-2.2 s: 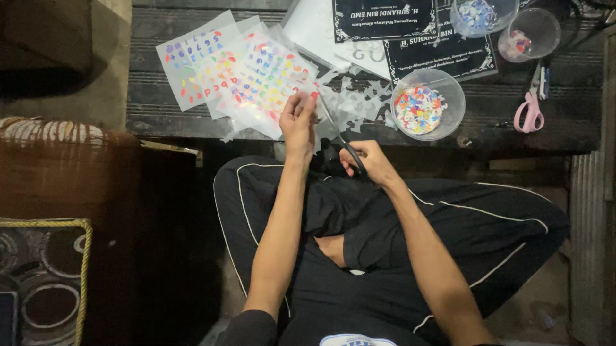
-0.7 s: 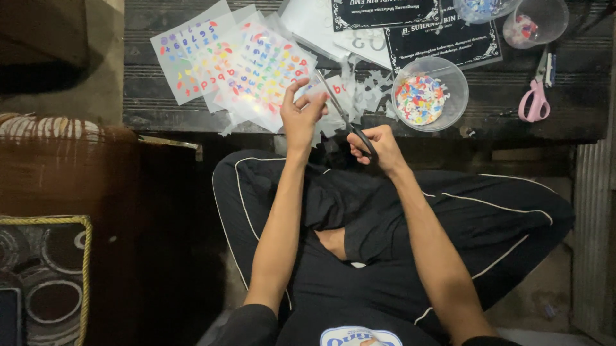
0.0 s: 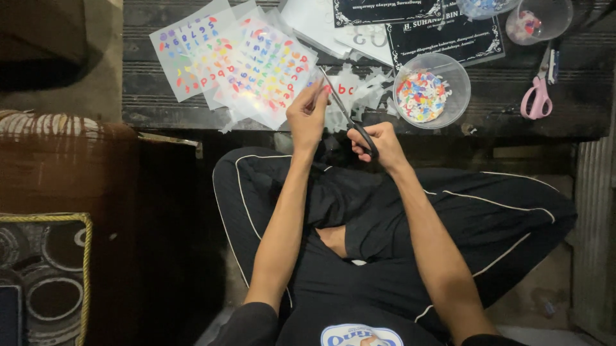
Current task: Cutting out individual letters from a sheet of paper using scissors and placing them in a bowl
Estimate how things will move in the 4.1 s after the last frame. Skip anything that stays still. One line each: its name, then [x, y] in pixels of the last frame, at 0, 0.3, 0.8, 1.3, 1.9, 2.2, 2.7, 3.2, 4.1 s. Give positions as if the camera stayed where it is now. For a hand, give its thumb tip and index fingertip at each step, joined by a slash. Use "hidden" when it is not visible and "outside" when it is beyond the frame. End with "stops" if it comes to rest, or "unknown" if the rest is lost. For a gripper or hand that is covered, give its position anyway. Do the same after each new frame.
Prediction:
left hand: [327, 90]/[321, 76] [322, 90]/[311, 79] [329, 91]/[320, 84] [326, 91]/[320, 85] [327, 92]/[326, 91] [328, 91]/[326, 91] [328, 91]/[322, 83] stops

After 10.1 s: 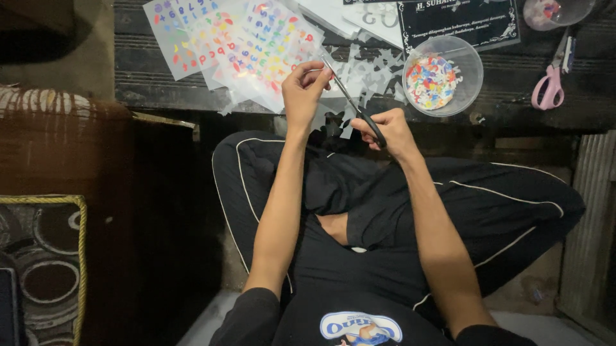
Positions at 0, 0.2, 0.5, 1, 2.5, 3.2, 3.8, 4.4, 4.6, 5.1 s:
black-handled scissors: [356, 107] [356, 105] [355, 104] [354, 105] [411, 74] [464, 79] [394, 75] [416, 68] [406, 69] [356, 109]
translucent sheet with a row of red letters: hidden hidden hidden hidden [319, 88] [338, 93] [346, 73] [324, 62] [325, 59] [308, 64]
red cut-out letter a: [329, 72] [331, 73] [336, 73] [339, 73] [377, 105] hidden hidden hidden hidden hidden
left hand: [328, 69]/[324, 67] [330, 70]/[329, 66] [335, 71]/[336, 73] [338, 70]/[341, 73] [368, 94]/[367, 90] [338, 83]/[338, 83] [332, 74]/[334, 86] [327, 70]/[327, 75] [334, 69]/[332, 74] [309, 64]/[308, 72]
right hand: [351, 122]/[372, 138] [351, 120]/[374, 138] [350, 119]/[365, 136] [347, 118]/[357, 139] [376, 96]/[386, 95] [426, 80]/[433, 83] [360, 101]/[373, 98] [384, 86]/[389, 89] [377, 88]/[380, 94] [343, 123]/[349, 136]

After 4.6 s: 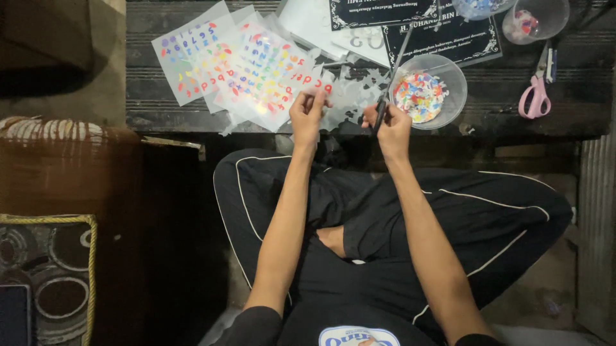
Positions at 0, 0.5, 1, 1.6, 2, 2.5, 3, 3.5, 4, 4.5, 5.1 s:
black-handled scissors: [389, 88] [345, 127] [343, 121] stops
translucent sheet with a row of red letters: [314, 83] [299, 87] [315, 85] [310, 85] [303, 88] stops
left hand: [323, 91]/[322, 96] [300, 87]/[300, 94] [330, 96]/[323, 99] [325, 92]/[319, 97] [320, 89]/[317, 96] [323, 89]/[320, 96] [324, 90]/[322, 97] [321, 90]/[320, 98] [322, 89]/[321, 107] stops
right hand: [363, 107]/[367, 112] [333, 140]/[340, 152] [333, 136]/[338, 147] [336, 132]/[342, 150] [334, 135]/[342, 151] [335, 132]/[337, 150] [334, 134]/[337, 150] [338, 128]/[341, 147] [335, 133]/[339, 148] stops

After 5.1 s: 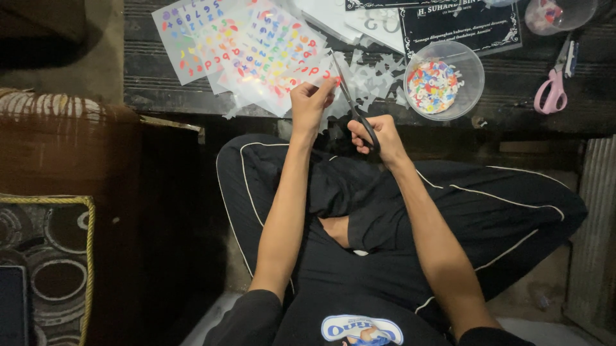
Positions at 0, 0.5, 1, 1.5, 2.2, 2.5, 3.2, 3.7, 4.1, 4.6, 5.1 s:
translucent sheet with a row of red letters: [314, 67] [316, 65] [318, 66] [321, 56] [322, 54] [328, 53] [334, 50] [341, 67] [349, 63] [353, 71] [355, 80]
left hand: [336, 78]/[330, 93] [337, 80]/[332, 94] [336, 81]/[333, 91] [331, 77]/[328, 79] [318, 74]/[317, 69] [318, 74]/[318, 66] [314, 72]/[318, 65] [305, 67]/[306, 57] [327, 74]/[332, 79] [330, 79]/[332, 89] [331, 80]/[334, 89]
right hand: [347, 123]/[353, 138] [349, 120]/[355, 137] [349, 122]/[358, 138] [351, 123]/[362, 139] [350, 124]/[360, 140] [349, 124]/[363, 141] [347, 126]/[364, 143] [347, 127]/[364, 143] [349, 125]/[370, 142] [350, 129]/[363, 141] [358, 128]/[375, 141]

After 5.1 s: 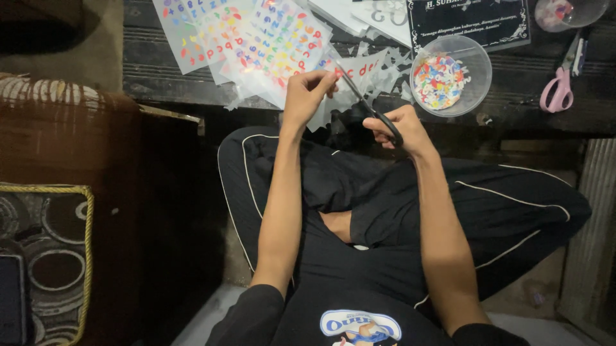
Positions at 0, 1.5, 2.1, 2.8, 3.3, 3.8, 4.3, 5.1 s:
black-handled scissors: [369, 106] [366, 107] [364, 106] [360, 104] [366, 98] [359, 107] [361, 108] [405, 73]
translucent sheet with a row of red letters: [361, 74] [358, 90] [361, 88] [361, 77] [369, 78] stops
red cut-out letter b: hidden hidden hidden hidden [336, 75] [338, 83] [340, 86] [368, 106]
left hand: [337, 73]/[339, 82] [339, 82]/[340, 89] [342, 82]/[344, 87] [343, 79]/[346, 85] [333, 77]/[336, 83] [337, 86]/[337, 95] [339, 86]/[337, 96] [366, 110]/[368, 112]
right hand: [363, 123]/[379, 136] [364, 129]/[384, 141] [358, 125]/[373, 139] [355, 123]/[367, 137] [356, 118]/[369, 132] [354, 131]/[373, 142] [358, 130]/[375, 144] [367, 104]/[375, 99]

